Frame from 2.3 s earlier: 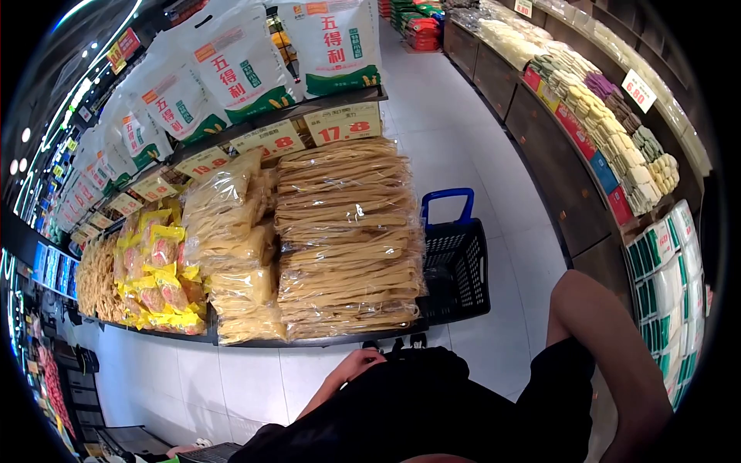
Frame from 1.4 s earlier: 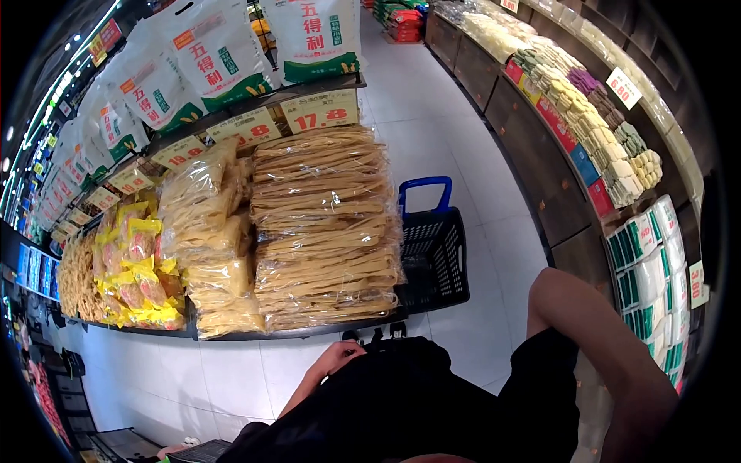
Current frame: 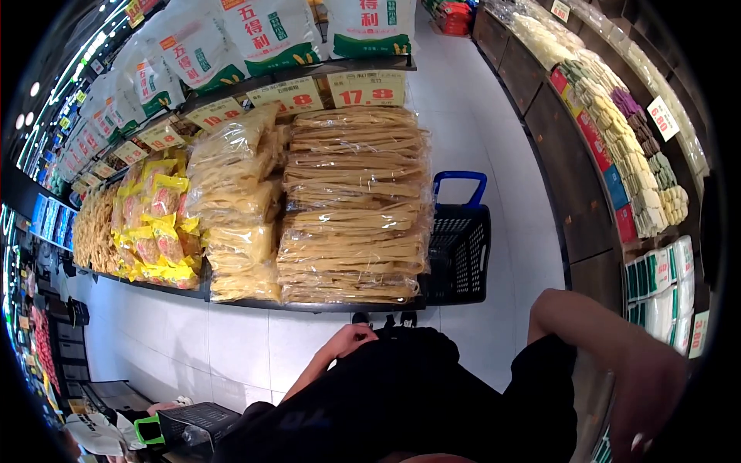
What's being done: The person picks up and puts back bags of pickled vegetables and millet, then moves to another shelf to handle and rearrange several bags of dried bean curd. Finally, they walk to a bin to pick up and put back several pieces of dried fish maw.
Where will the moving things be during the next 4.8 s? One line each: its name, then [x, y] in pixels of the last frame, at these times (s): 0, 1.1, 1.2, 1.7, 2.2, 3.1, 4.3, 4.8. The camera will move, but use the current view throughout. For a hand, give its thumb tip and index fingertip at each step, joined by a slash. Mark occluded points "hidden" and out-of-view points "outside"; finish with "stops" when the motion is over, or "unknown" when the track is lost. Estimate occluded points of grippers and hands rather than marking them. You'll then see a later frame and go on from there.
clear bag of dried bean curd sticks: [352, 255] [352, 255] [352, 255] [356, 260] [360, 265] [356, 269] [357, 254] [354, 255]
left hand: [375, 341]/[376, 340] [363, 296]/[369, 297] [358, 285]/[366, 286] [358, 273]/[358, 272] [353, 281]/[362, 278] [344, 281]/[353, 273] [350, 260]/[355, 275] [346, 282]/[352, 286]

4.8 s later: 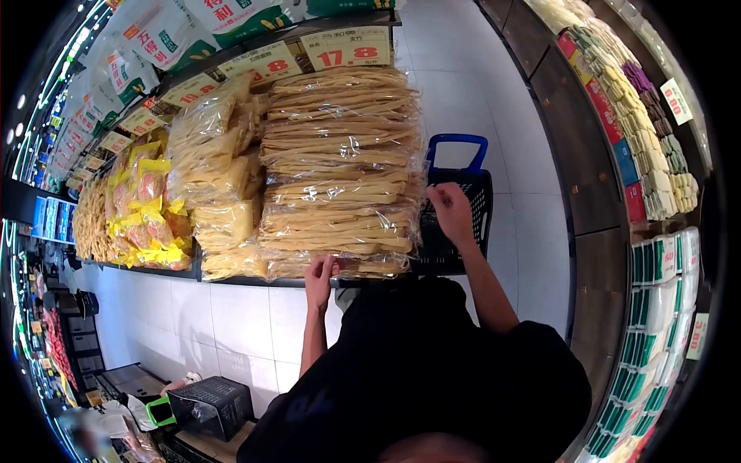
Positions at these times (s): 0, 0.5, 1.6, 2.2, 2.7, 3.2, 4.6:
right hand: [425, 198]/[429, 191] [387, 143]/[398, 120] [420, 118]/[421, 111] [408, 114]/[424, 94] [397, 105]/[406, 78] [401, 106]/[412, 82] [387, 231]/[391, 210]

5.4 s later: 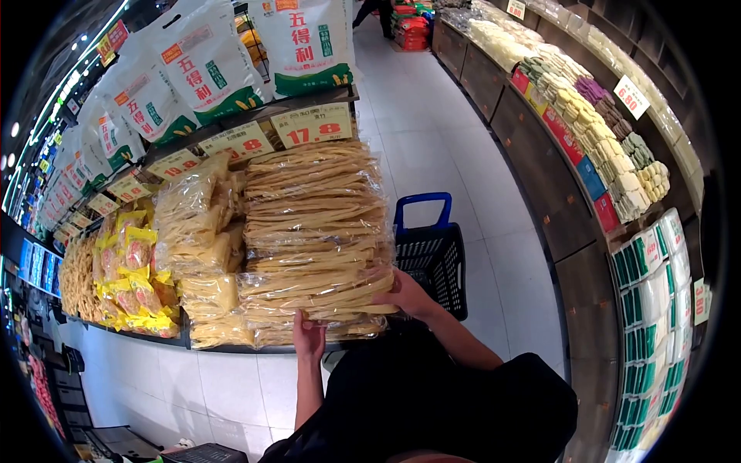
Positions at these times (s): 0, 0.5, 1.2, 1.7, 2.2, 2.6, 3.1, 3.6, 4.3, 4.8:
clear bag of dried bean curd sticks: [316, 292] [316, 287] [311, 226] [297, 168] [297, 168] [297, 168] [288, 169] [284, 183] [310, 298] [312, 298]
left hand: [294, 313]/[307, 305] [296, 311]/[307, 305] [291, 238]/[301, 228] [284, 250]/[290, 240] [322, 309]/[320, 300] [340, 309]/[331, 297] [342, 314]/[338, 307] [342, 316]/[338, 309] [324, 329]/[325, 323] [321, 324]/[323, 322]
right hand: [373, 302]/[368, 276] [377, 290]/[375, 263] [387, 218]/[390, 195] [380, 203]/[375, 199] [374, 268]/[377, 248] [375, 224]/[381, 220] [321, 174]/[313, 142] [331, 189]/[331, 155] [333, 315]/[326, 284] [358, 246]/[359, 222]

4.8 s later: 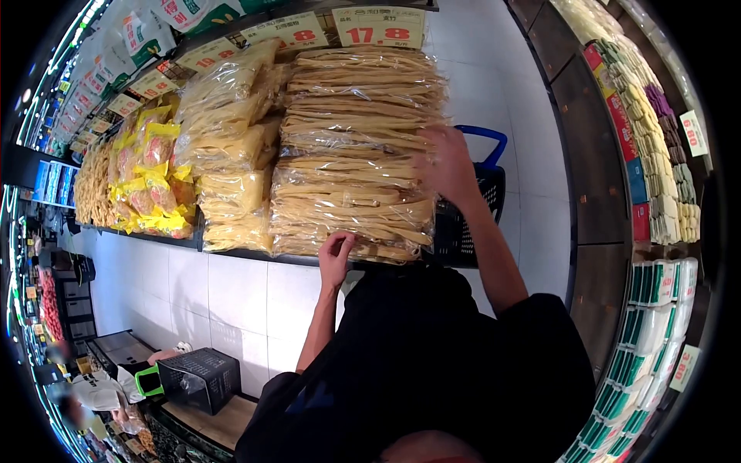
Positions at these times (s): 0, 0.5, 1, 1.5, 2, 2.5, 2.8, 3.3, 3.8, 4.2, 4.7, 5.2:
clear bag of dried bean curd sticks: [361, 125] [355, 125] [341, 153] [359, 178] [352, 172] [358, 62] [359, 67] [359, 67] [359, 67] [359, 67] [359, 67] hidden
clear bag of dried bean curd sticks: [353, 172] [353, 172] [353, 172] [353, 172] [353, 172] [353, 172] [353, 172] [353, 172] [351, 170] [343, 172] [387, 155] [394, 61]
right hand: [414, 162]/[420, 136] [386, 141]/[376, 109] [388, 172]/[373, 156] [393, 210]/[373, 179] [405, 175]/[393, 161] [394, 56]/[392, 46] [382, 84]/[380, 68] [393, 231]/[387, 197] [402, 193]/[406, 150] [402, 184]/[398, 156] [463, 155]/[458, 129] [488, 72]/[493, 59]

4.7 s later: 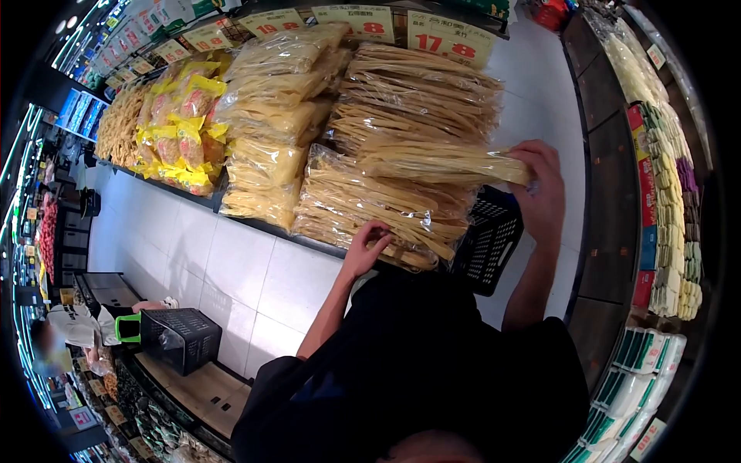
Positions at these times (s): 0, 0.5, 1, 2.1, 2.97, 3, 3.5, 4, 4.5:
clear bag of dried bean curd sticks: [442, 164] [464, 78] [424, 56] [425, 72] stops
clear bag of dried bean curd sticks: hidden [397, 172] [397, 172] [394, 168] [398, 170] [398, 170] [398, 170] [400, 143] [410, 127]
left hand: [389, 241]/[387, 230] [389, 239]/[387, 226] [388, 238]/[385, 224] [387, 239]/[387, 224] [371, 238]/[372, 231] [371, 237]/[372, 230] [374, 224]/[374, 225] stops
right hand: [509, 183]/[512, 158] [545, 112]/[552, 100] [488, 64]/[495, 59] [455, 198]/[464, 183] [466, 214]/[469, 217] [464, 216]/[467, 218] [487, 171]/[492, 174] [476, 160]/[472, 160] [470, 145]/[474, 130]

